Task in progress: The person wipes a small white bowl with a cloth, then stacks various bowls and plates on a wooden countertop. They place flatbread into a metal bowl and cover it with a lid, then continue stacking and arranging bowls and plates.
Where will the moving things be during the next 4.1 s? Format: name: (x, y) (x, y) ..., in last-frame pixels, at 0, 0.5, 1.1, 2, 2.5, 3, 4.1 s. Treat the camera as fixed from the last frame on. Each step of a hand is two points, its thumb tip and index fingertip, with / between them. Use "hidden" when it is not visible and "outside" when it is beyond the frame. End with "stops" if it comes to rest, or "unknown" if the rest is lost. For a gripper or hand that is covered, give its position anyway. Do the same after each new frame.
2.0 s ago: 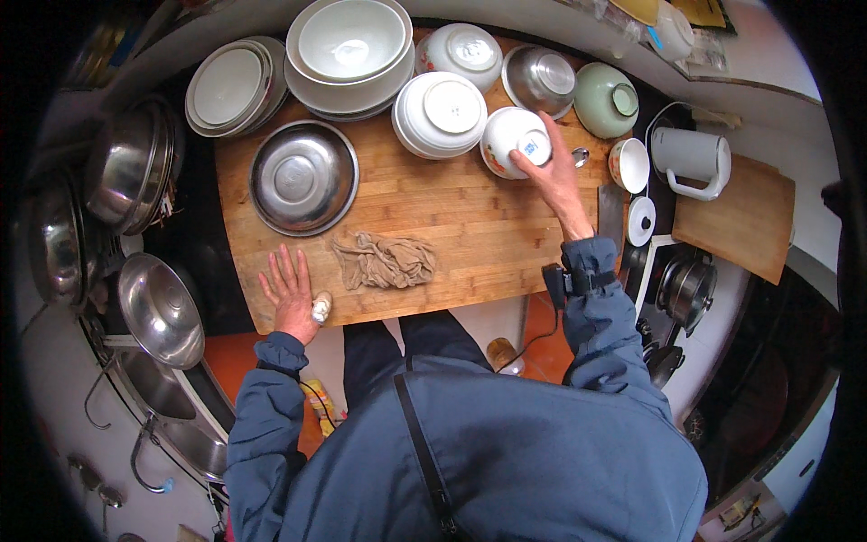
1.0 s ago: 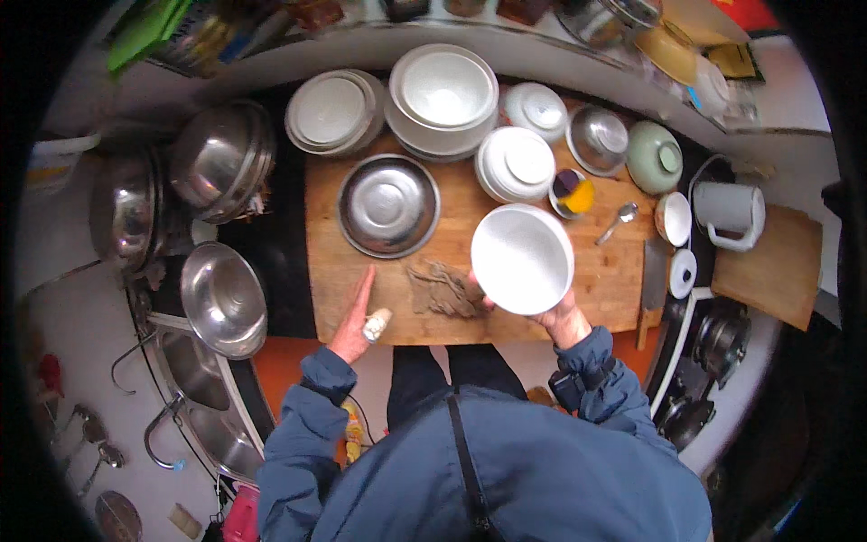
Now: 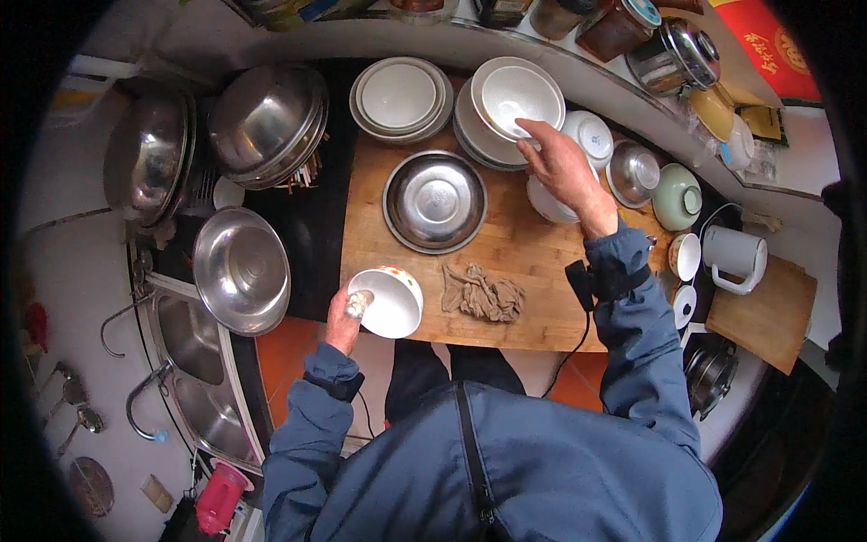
small white bowl with orange flower pattern: (385, 301) (394, 293) (400, 281) (387, 285) hidden hidden hidden
small white patterned bowl: (522, 100) (523, 102) (529, 97) (407, 284) (405, 287) (404, 287) (397, 284)
small white patterned bowl: hidden hidden hidden (520, 101) (520, 101) (520, 101) (542, 99)
left hand: (366, 295)/(367, 283) (372, 294)/(370, 282) (381, 286)/(374, 270) (371, 276)/(392, 274) (390, 292)/(385, 267) (365, 279)/(384, 271) (377, 291)/(373, 275)
right hand: (520, 144)/(517, 120) (524, 142)/(523, 133) (544, 136)/(541, 124) (449, 311)/(435, 305) (441, 318)/(429, 310) (436, 321)/(425, 315) (545, 141)/(543, 129)

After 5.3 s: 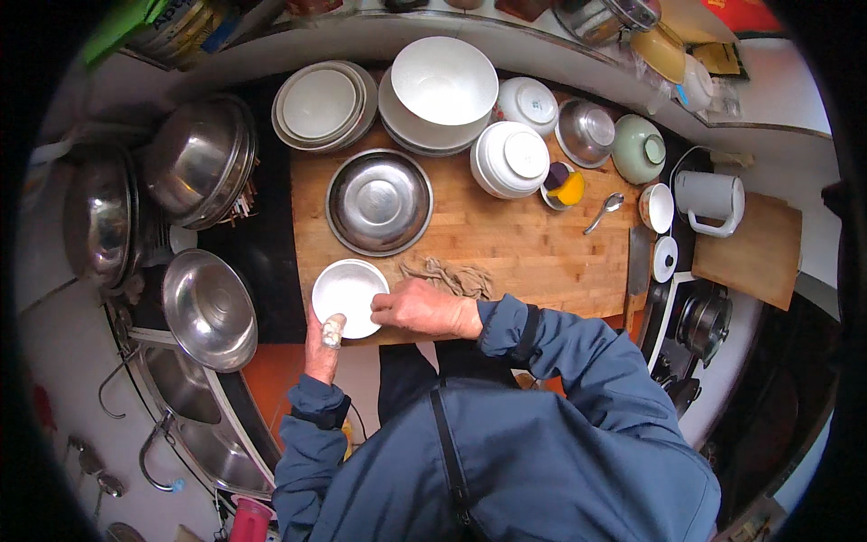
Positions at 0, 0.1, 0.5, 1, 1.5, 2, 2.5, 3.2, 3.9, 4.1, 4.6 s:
large white bowl with pink flowers: (444, 83) (444, 83) (444, 81) (426, 94) (346, 334) (368, 349) (491, 333) (455, 342) (367, 369) (393, 361) (481, 346)
brown cloth: (450, 278) (450, 278) (450, 278) (450, 278) (450, 278) (462, 288) (453, 311) (425, 328) (468, 266) stops
left hand: (340, 316)/(324, 290) (339, 315)/(323, 290) (335, 315)/(320, 291) (308, 331)/(278, 300) (319, 358)/(321, 326) (353, 381)/(331, 330) (476, 370)/(459, 304) (439, 372)/(418, 318) (339, 384)/(331, 350) (358, 367)/(357, 325) (464, 346)/(469, 285)
right hand: (394, 321)/(378, 315) (392, 310)/(370, 297) (442, 132)/(437, 102) (449, 160)/(439, 145) (424, 371)/(399, 358) (475, 286)/(465, 266) (474, 364)/(465, 346) (463, 352)/(457, 335) (448, 336)/(430, 300) (437, 336)/(400, 337) (517, 301)/(469, 315)

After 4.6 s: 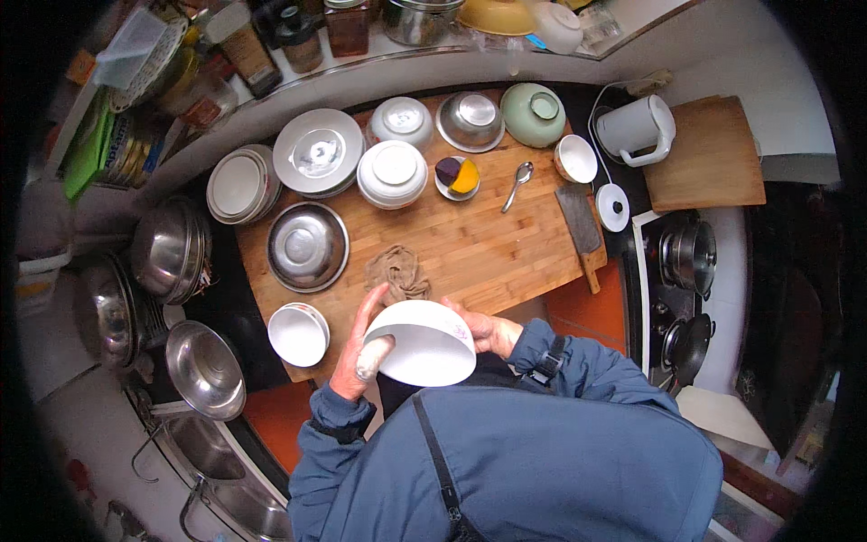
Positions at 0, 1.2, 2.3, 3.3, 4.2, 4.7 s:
small white bowl with orange flower pattern: (308, 331) (308, 331) hidden (329, 145) hidden hidden
small white patterned bowl: (298, 335) (298, 335) (298, 336) (323, 131) (303, 140) (303, 140)
large white bowl with pink flowers: (420, 343) (449, 181) stops
brown cloth: (397, 272) (397, 272) (397, 272) (397, 272) (385, 288) (514, 244)
left hand: (390, 344)/(383, 291) (398, 346)/(365, 313) (320, 374)/(294, 357) (360, 348)/(322, 320) (348, 356)/(312, 326) (343, 358)/(309, 330)
right hand: (440, 293)/(409, 320) (446, 202)/(454, 152) (316, 341)/(305, 292) (350, 130)/(344, 118) (406, 305)/(386, 280) (508, 263)/(512, 245)

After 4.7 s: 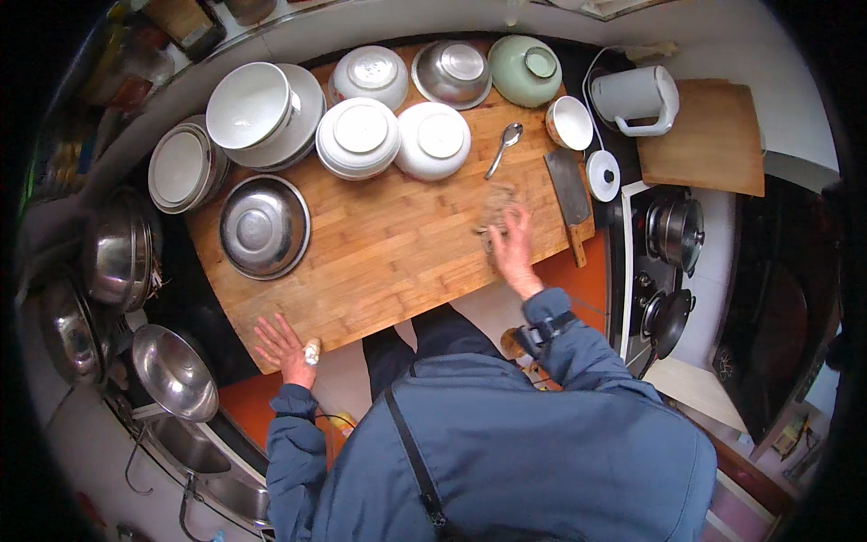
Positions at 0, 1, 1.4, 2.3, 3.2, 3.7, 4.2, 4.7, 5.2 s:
brown cloth: (497, 213) (350, 240) (317, 392) (315, 195) (340, 333) hidden hidden hidden hidden
left hand: (313, 339)/(275, 313) (321, 336)/(281, 311) (250, 366)/(228, 340) (326, 342)/(299, 302) (333, 329)/(299, 290) (373, 249)/(340, 212) unknown
right hand: (489, 233)/(494, 213) (363, 256)/(338, 236) (342, 378)/(317, 380) (337, 231)/(320, 196) (348, 331)/(325, 311) (552, 169)/(544, 150) outside outside unknown

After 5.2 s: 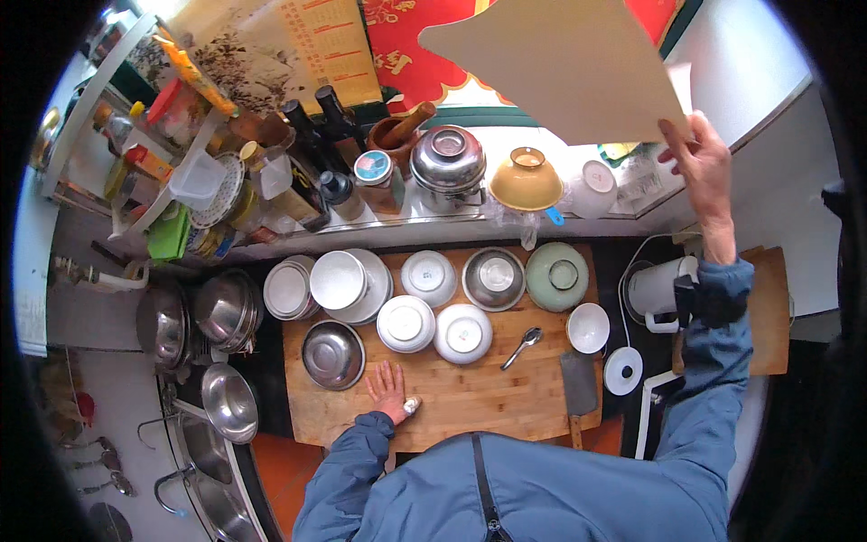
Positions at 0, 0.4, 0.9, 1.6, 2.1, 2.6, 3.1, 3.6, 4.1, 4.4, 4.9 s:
translucent white plastic sheet: (569, 68) (543, 122) (207, 131) (178, 126) (173, 153) hidden hidden hidden hidden hidden hidden
left hand: (420, 399)/(395, 365) (425, 394)/(401, 361) (432, 392)/(412, 359) unknown
right hand: (660, 122)/(667, 132) (658, 135)/(661, 93) (334, 85)/(319, 46) (226, 50)/(218, 24) (265, 126)/(246, 88) (517, 431)/(510, 431) (522, 432)/(512, 441) (523, 429)/(515, 444) (522, 435)/(515, 449) (525, 431)/(518, 446) (527, 427)/(518, 442)

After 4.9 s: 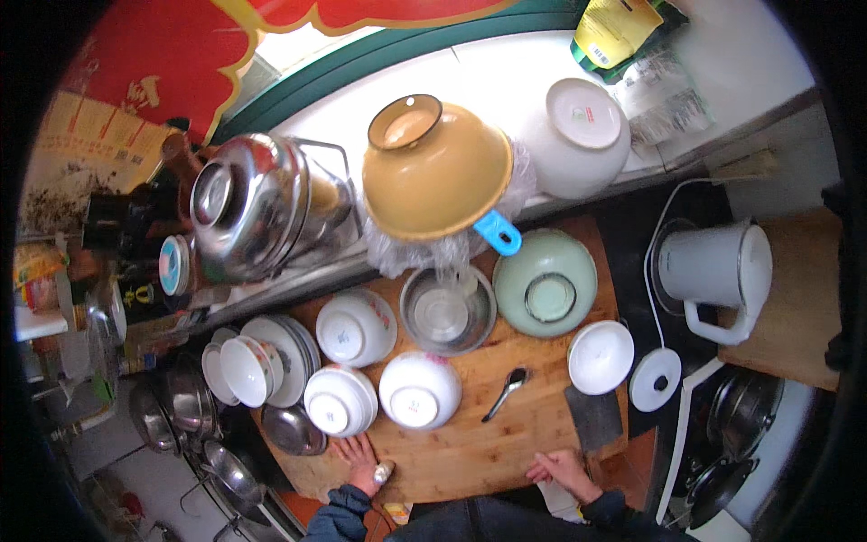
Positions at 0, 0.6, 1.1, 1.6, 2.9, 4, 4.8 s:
large white bowl with pink flowers: (420, 390) (420, 390) (420, 390) (416, 389) (477, 467) (426, 499) (426, 499)
stack of white bowls: (340, 401) (340, 401) (340, 401) (340, 401) (340, 401) (339, 395) (371, 473)
left hand: (395, 462)/(354, 430) (397, 443)/(366, 411) (401, 442)/(372, 410) unknown
right hand: (537, 455)/(529, 469) (545, 418)/(538, 419) (450, 397)/(444, 350) (428, 412)/(423, 347) (495, 488)/(485, 443) (347, 420)/(340, 357) (390, 502)/(375, 444)

